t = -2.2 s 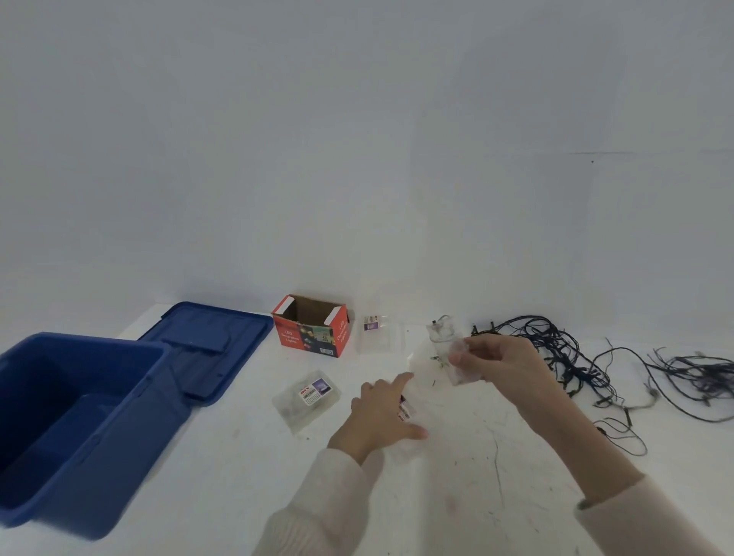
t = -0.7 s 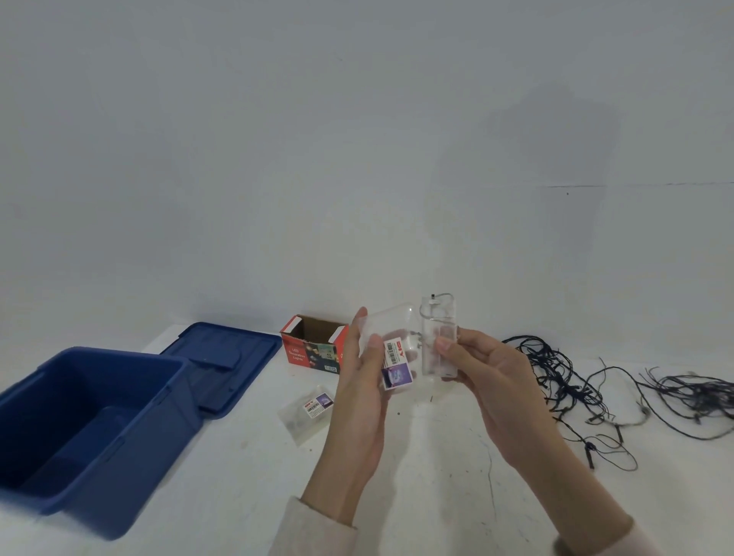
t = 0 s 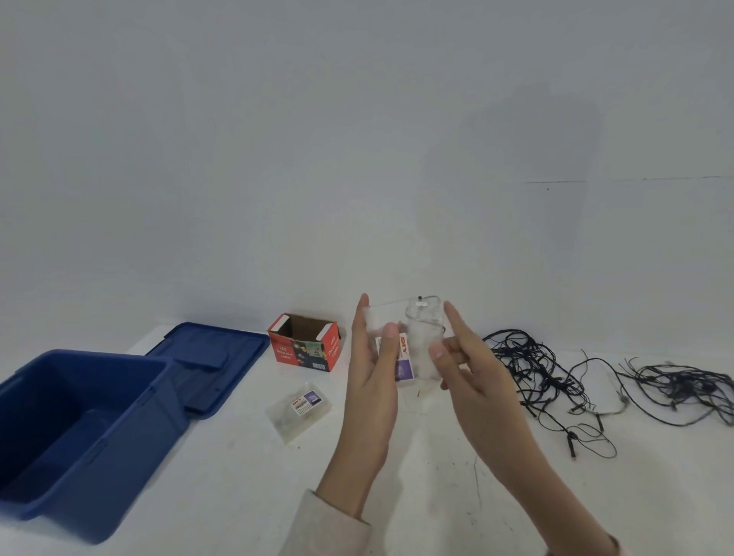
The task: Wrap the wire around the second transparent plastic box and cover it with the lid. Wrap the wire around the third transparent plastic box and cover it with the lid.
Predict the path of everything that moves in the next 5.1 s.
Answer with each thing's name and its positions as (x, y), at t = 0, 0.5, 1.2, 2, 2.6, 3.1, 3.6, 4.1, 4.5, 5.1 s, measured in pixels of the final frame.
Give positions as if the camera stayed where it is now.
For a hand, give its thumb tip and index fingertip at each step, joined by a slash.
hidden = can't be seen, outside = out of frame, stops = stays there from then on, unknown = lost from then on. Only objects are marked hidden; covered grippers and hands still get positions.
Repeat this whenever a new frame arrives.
clear plastic battery box with wire: (425, 338) (379, 331) (369, 333) (363, 330) (362, 329) (379, 337) (389, 368) (302, 397) (255, 390) (255, 394)
clear plastic bag with purple label: (400, 342) (386, 334) (377, 337) (368, 331) (371, 330) (382, 334) (389, 368) (303, 396) (257, 390) (256, 393)
left hand: (393, 322)/(374, 285) (382, 315)/(362, 280) (362, 314)/(347, 288) (365, 310)/(348, 278) (360, 309)/(346, 281) (369, 311)/(355, 286) (408, 402)/(393, 321) (316, 407)/(294, 350) (263, 395)/(247, 371) (286, 377)/(285, 347)
right hand: (429, 342)/(424, 307) (420, 345)/(395, 330) (424, 345)/(414, 313) (400, 332)/(388, 300) (409, 323)/(404, 298) (392, 358)/(395, 292) (412, 388)/(383, 328) (337, 428)/(316, 349) (317, 409)/(313, 365) (351, 402)/(342, 382)

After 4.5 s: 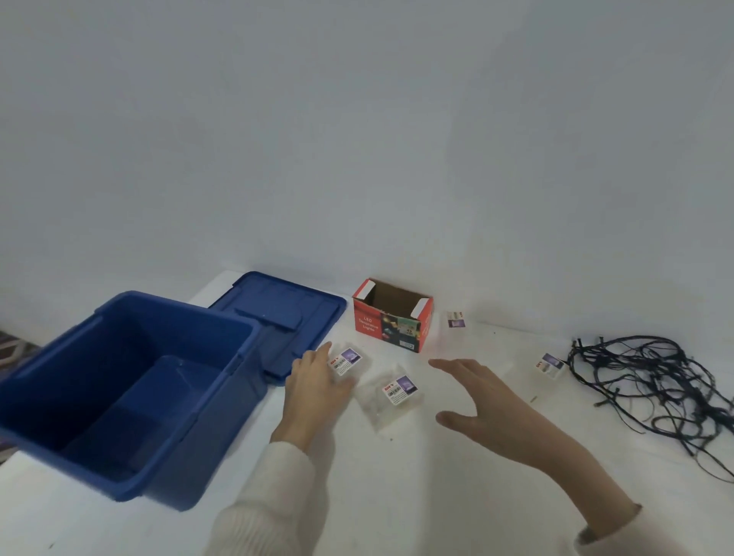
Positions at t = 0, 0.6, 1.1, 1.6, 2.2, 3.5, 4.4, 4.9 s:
clear plastic battery box with wire: hidden hidden outside outside (592, 374) (582, 397) (703, 460) outside
left hand: (350, 372)/(330, 341) (386, 361)/(384, 324) outside (732, 521)/(728, 546) (507, 357)/(521, 351) (595, 463)/(591, 440) (548, 487)/(575, 508) (616, 418)/(654, 450)
right hand: (430, 409)/(422, 353) (478, 412)/(462, 382) outside outside (598, 328)/(586, 335) (587, 404)/(585, 384) (726, 455)/(674, 428) outside

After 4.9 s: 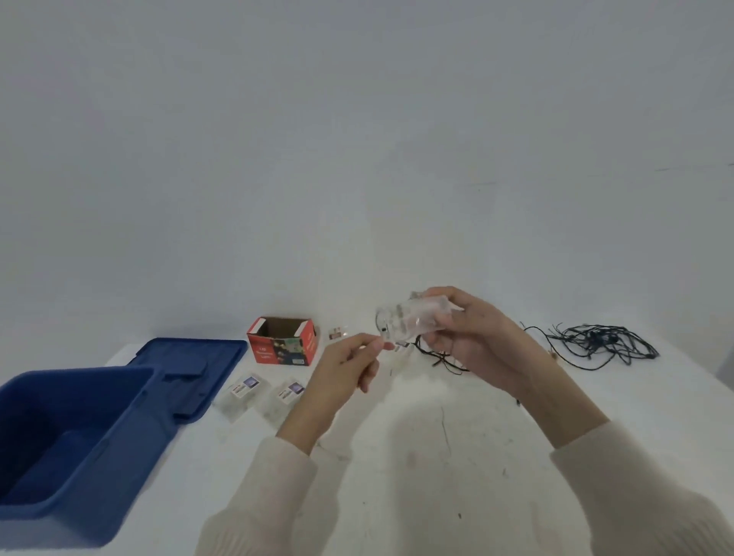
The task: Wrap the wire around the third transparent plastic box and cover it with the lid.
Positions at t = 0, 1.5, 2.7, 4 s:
clear plastic battery box with wire: (413, 318) (404, 261) (411, 302) (415, 296)
left hand: (379, 342)/(394, 351) (399, 281)/(411, 302) (392, 268)/(397, 275) (392, 293)/(396, 298)
right hand: (436, 323)/(418, 304) (422, 270)/(413, 255) (421, 309)/(409, 295) (420, 304)/(412, 287)

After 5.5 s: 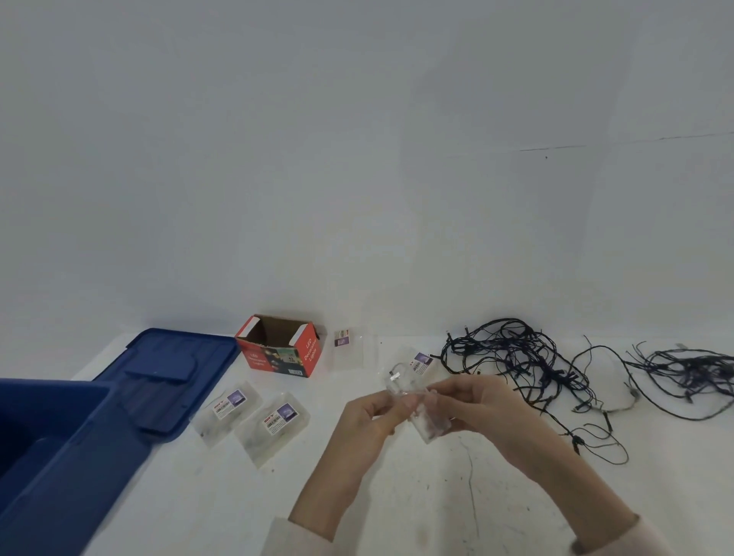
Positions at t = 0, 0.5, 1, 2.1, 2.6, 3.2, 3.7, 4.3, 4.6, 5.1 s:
clear plastic battery box with wire: (420, 404) (453, 348) (442, 334) (441, 338) (431, 351) (406, 357) (390, 360) (383, 361) stops
clear plastic bag with purple label: (417, 365) (415, 366) (422, 374) (400, 353) (404, 359) (399, 358) (397, 361) (388, 361) (389, 359) (387, 354)
left hand: (421, 394)/(429, 400) (426, 376)/(390, 347) (429, 414)/(412, 339) (376, 310)/(391, 298) (382, 318)/(387, 304) (364, 308)/(384, 297) (361, 314)/(383, 297) (362, 310)/(373, 304) (367, 309)/(372, 298) (361, 302)/(379, 302)
right hand: (423, 400)/(415, 397) (463, 354)/(457, 356) (455, 343)/(443, 336) (447, 330)/(439, 332) (434, 346)/(428, 352) (428, 358)/(424, 329) (439, 342)/(429, 321) (432, 356)/(427, 334) (433, 357)/(425, 337) (438, 353)/(421, 313)

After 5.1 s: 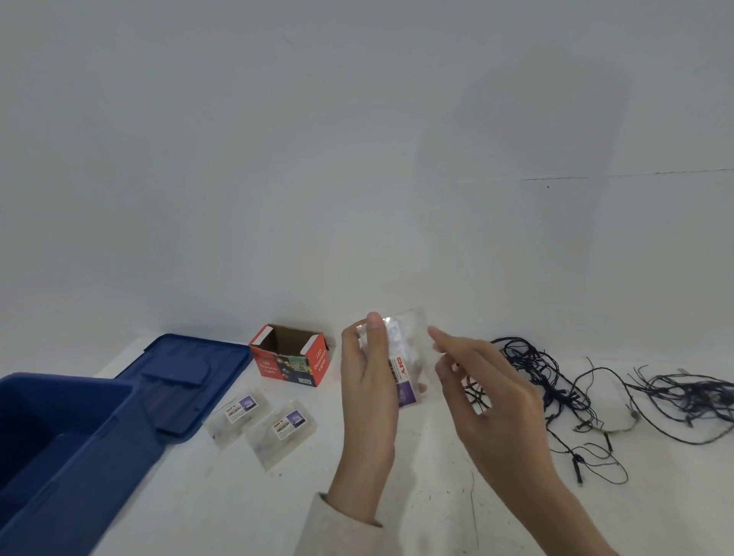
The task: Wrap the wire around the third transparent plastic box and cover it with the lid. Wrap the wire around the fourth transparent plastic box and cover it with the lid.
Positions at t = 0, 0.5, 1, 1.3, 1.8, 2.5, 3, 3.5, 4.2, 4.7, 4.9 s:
clear plastic battery box with wire: (393, 360) (398, 359) (405, 354) (426, 366) (432, 386) (417, 410) (333, 456) (332, 467) stops
clear plastic bag with purple label: (398, 358) (406, 357) (408, 353) (426, 366) (432, 386) (417, 410) (334, 455) (333, 465) stops
left hand: (374, 312)/(390, 313) (379, 321)/(389, 307) (377, 312)/(394, 311) (407, 341)/(406, 327) (441, 417)/(413, 355) (434, 437)/(419, 372) (344, 466)/(328, 411) (425, 454)/(408, 396) outside outside outside
right hand: (443, 361)/(429, 325) (446, 355)/(441, 314) (422, 375)/(429, 307) (424, 403)/(439, 304) (455, 413)/(456, 310) (436, 427)/(410, 341) (379, 473)/(359, 407) (411, 441)/(393, 398) outside outside outside

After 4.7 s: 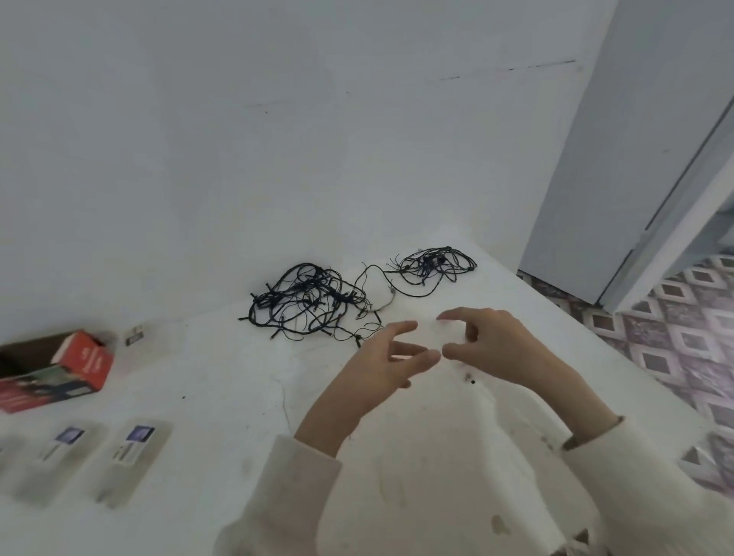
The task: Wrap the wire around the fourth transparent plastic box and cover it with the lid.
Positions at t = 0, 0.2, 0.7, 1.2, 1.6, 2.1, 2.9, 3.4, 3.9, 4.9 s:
clear plastic battery box with wire: (454, 350) (462, 352) (638, 390) (563, 124) (324, 75) (278, 144) (220, 54) (239, 171) (170, 7) (182, 175)
left hand: (440, 348)/(422, 320) (497, 388)/(479, 360) (691, 457)/(722, 483) (517, 168)/(537, 182) (307, 150)/(312, 117) (252, 136)/(260, 126) (246, 181)/(262, 170) (168, 117)/(189, 129) (167, 114)/(183, 78) (136, 130)/(146, 120)
right hand: (440, 343)/(431, 313) (444, 347)/(437, 321) (613, 366)/(611, 351) (574, 85)/(590, 94) (338, 73)/(327, 69) (273, 160)/(256, 161) (236, 58)/(249, 33) (252, 177)/(233, 147) (199, 12)/(191, 0) (198, 180)/(171, 140)

